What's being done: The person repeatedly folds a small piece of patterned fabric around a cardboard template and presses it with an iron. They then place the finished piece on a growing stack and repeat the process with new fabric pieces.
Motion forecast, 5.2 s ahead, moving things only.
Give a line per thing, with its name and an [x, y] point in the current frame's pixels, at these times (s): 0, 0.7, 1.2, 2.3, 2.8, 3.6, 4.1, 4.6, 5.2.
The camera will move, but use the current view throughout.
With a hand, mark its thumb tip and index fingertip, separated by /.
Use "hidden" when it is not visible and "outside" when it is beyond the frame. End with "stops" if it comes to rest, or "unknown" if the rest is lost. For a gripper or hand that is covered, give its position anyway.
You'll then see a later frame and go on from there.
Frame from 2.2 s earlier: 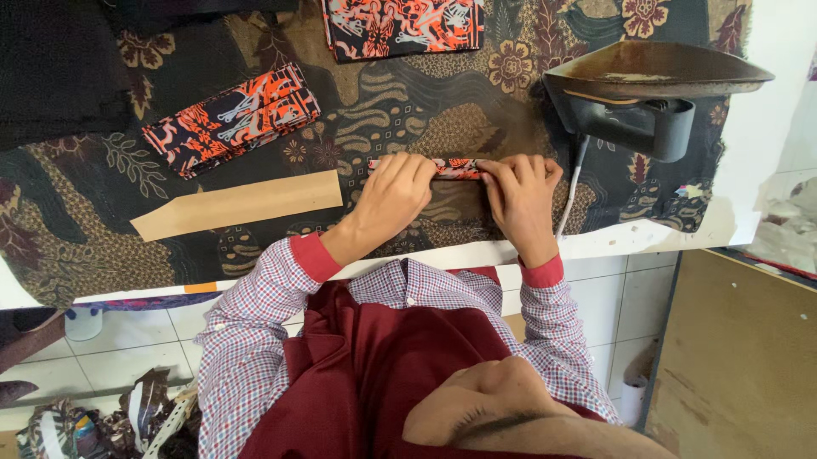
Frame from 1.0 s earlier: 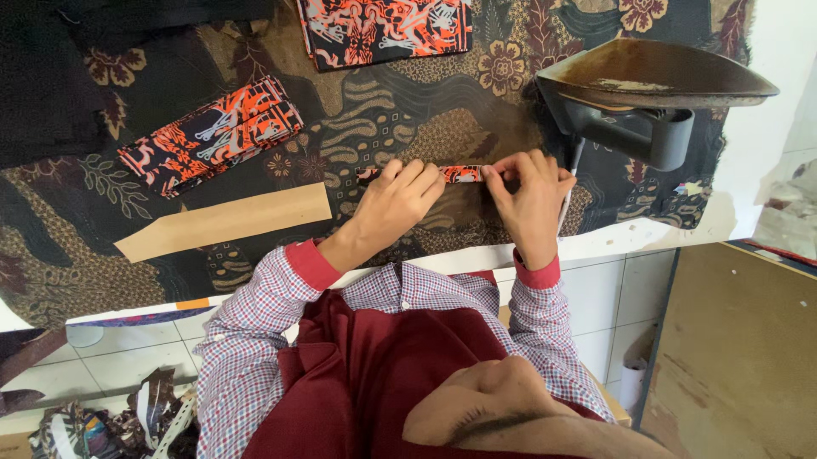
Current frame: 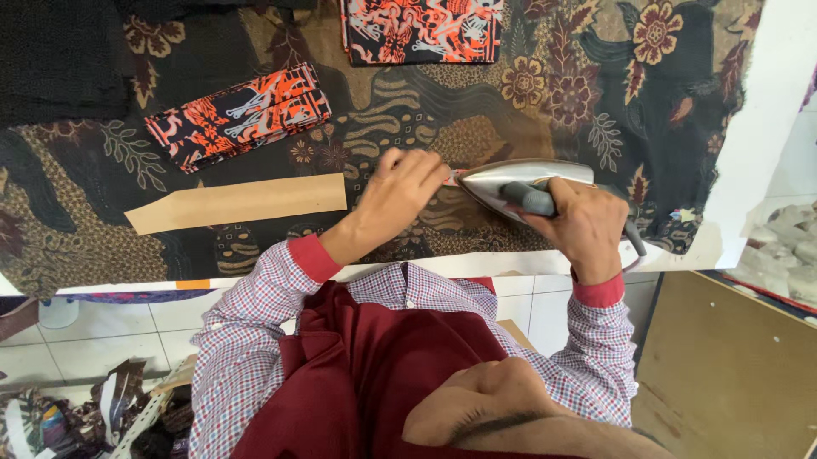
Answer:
grey clothes iron: [543, 194] [534, 190] [535, 188] [461, 179] [531, 178] [668, 103] stops
orange and black patterned fabric piece: [447, 177] [421, 177] [418, 176] hidden [426, 177] [406, 195] [196, 120] [219, 111] hidden
left hand: [428, 185]/[443, 166] [396, 177]/[384, 173] [390, 173]/[376, 170] [369, 177]/[374, 167] [384, 170]/[374, 159] [371, 191]/[367, 182] [122, 143]/[102, 137] [159, 128]/[129, 115] [393, 41]/[391, 35]
right hand: [513, 210]/[549, 199] [512, 206]/[544, 196] [513, 206]/[548, 199] [439, 200]/[470, 186] [519, 173]/[555, 168] [452, 199]/[451, 174] [266, 78]/[271, 67] [362, 48]/[362, 31] [463, 70]/[454, 41]

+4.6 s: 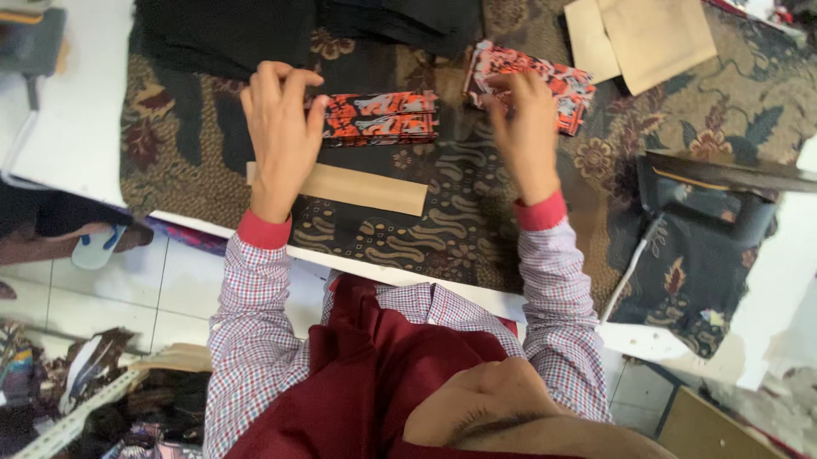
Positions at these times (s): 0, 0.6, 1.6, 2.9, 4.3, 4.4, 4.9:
tan cardboard template strip: [340, 185] [340, 185] [340, 185] [500, 221] stops
orange and black patterned fabric piece: hidden [528, 101] [547, 143] [518, 230] stops
left hand: [329, 101]/[318, 84] [499, 105]/[499, 100] [505, 145]/[510, 136] [466, 203]/[471, 188] [495, 250]/[502, 244] [498, 246]/[505, 240] [513, 248]/[513, 236]
right hand: [491, 95]/[496, 83] [553, 136]/[553, 114] [583, 181]/[582, 167] [574, 250]/[587, 241] [564, 259]/[563, 249] [553, 265]/[562, 253] [554, 257]/[560, 253]

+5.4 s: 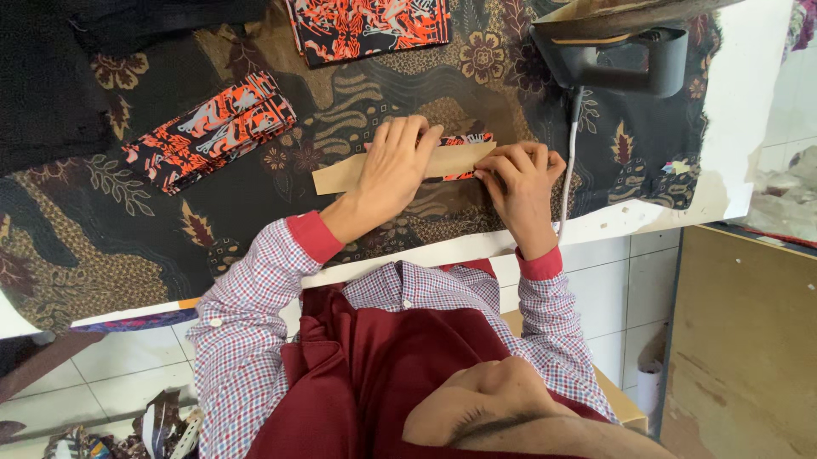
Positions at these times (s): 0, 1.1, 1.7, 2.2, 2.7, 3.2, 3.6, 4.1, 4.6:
grey clothes iron: [623, 41] [623, 41] [554, 109] [480, 171] [399, 157] [497, 180] [468, 201] [413, 196] [610, 52]
tan cardboard template strip: [406, 166] [404, 170] [399, 168] [392, 171] [381, 182] [391, 177] [388, 178] [374, 171] [391, 174]
orange and black patterned fabric piece: [434, 157] [438, 164] [431, 162] [422, 166] [415, 169] [408, 172] stops
left hand: [420, 163]/[436, 128] [441, 179]/[454, 145] [432, 172]/[448, 142] [416, 174]/[424, 153] [384, 214]/[373, 198] [382, 190]/[374, 189] [378, 189]/[369, 179] [339, 189]/[330, 160] [344, 187]/[341, 162]
right hand: [477, 173]/[482, 167] [483, 174]/[488, 153] [571, 138]/[585, 131] [490, 169]/[532, 164] [397, 164]/[433, 145] [500, 189]/[530, 176] [464, 210]/[488, 193] [410, 206]/[439, 187] [611, 77]/[614, 70]

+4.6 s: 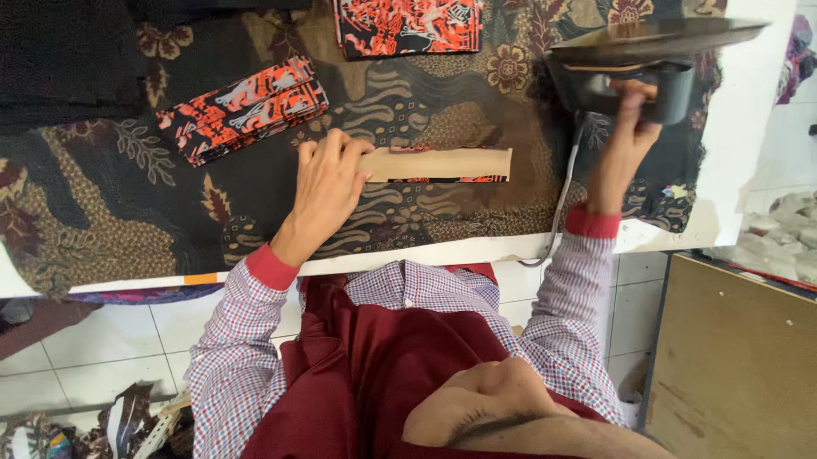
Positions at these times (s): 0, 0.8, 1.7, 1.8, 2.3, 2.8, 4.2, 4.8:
tan cardboard template strip: [419, 163] [284, 184] [272, 192] stops
orange and black patterned fabric piece: [447, 166] [449, 164] [458, 157] [457, 156] [460, 151] [460, 154] [446, 153] [431, 157]
left hand: [369, 174]/[370, 149] [225, 183]/[221, 166] [424, 184]/[432, 170] [427, 184]/[433, 170] [423, 167]/[431, 153] [417, 165]/[428, 150] [418, 162]/[417, 148] [396, 162]/[385, 157]
right hand: [632, 92]/[633, 88] [504, 180]/[502, 172] [466, 191]/[485, 139] [471, 186]/[484, 145] [490, 166]/[491, 156] [495, 163]/[505, 166] [441, 206]/[460, 160] [435, 214]/[457, 160]

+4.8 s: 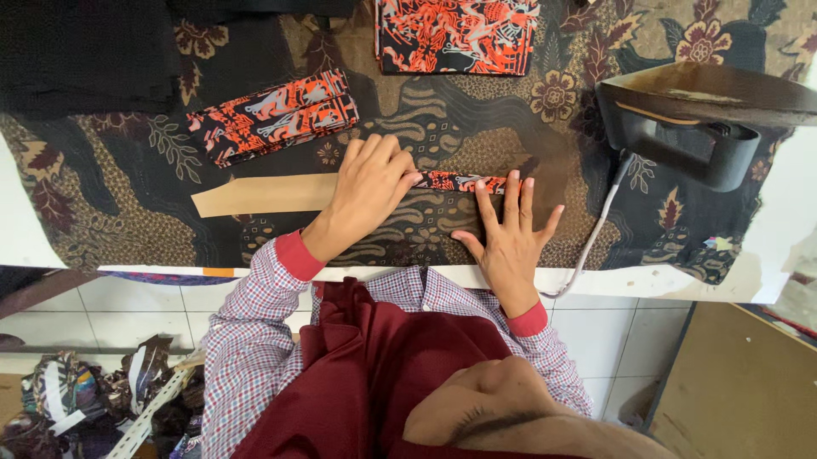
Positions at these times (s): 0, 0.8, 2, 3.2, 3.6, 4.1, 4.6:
grey clothes iron: [700, 121] [700, 121] [563, 208] [536, 203] [485, 193] [492, 187] [561, 195]
orange and black patterned fabric piece: [453, 182] [457, 183] [470, 181] [443, 181] [447, 182] [452, 182] [457, 183]
left hand: [418, 178]/[408, 172] [424, 182]/[437, 165] [440, 202]/[464, 178] [419, 177]/[403, 169] [394, 161]/[398, 148] [403, 179]/[419, 164] [423, 175]/[423, 163]
right hand: [451, 232]/[481, 181] [451, 232]/[482, 181] [534, 219]/[580, 211] [500, 215]/[545, 210] [449, 206]/[489, 198] [452, 199]/[489, 190] [533, 193]/[574, 195]

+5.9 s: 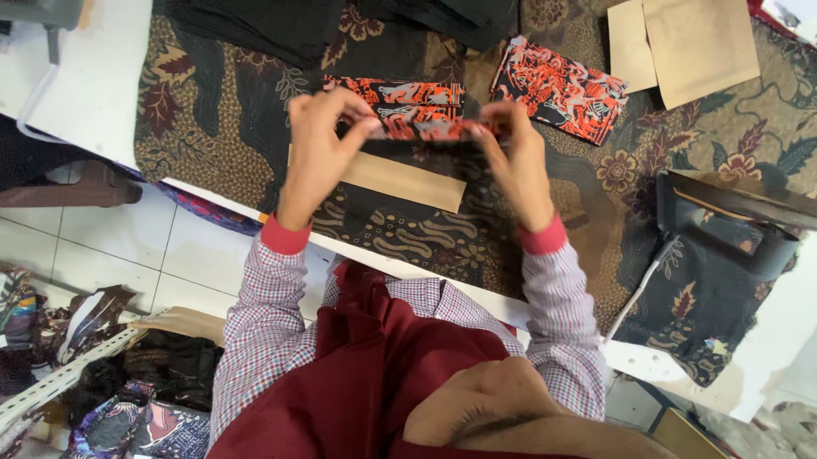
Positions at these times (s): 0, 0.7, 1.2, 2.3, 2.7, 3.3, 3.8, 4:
tan cardboard template strip: [380, 176] [380, 176] [380, 176] [380, 176] [380, 176] [380, 214] [508, 237] [504, 233]
orange and black patterned fabric piece: [428, 130] [417, 94] hidden hidden hidden hidden hidden hidden
orange and black patterned fabric piece: hidden hidden [563, 101] [581, 116] [534, 220] [530, 238] stops
left hand: [377, 126]/[366, 119] [392, 111]/[403, 97] [537, 95]/[542, 86] [572, 77]/[578, 72] [497, 229]/[510, 221] [428, 213]/[431, 205] [478, 218]/[486, 209] [465, 212]/[468, 198]
right hand: [478, 126]/[488, 114] [536, 125]/[543, 108] [568, 122]/[578, 120] [619, 131]/[629, 123] [576, 255]/[581, 242] [546, 278]/[562, 269] [578, 272]/[582, 268] [576, 264]/[600, 256]

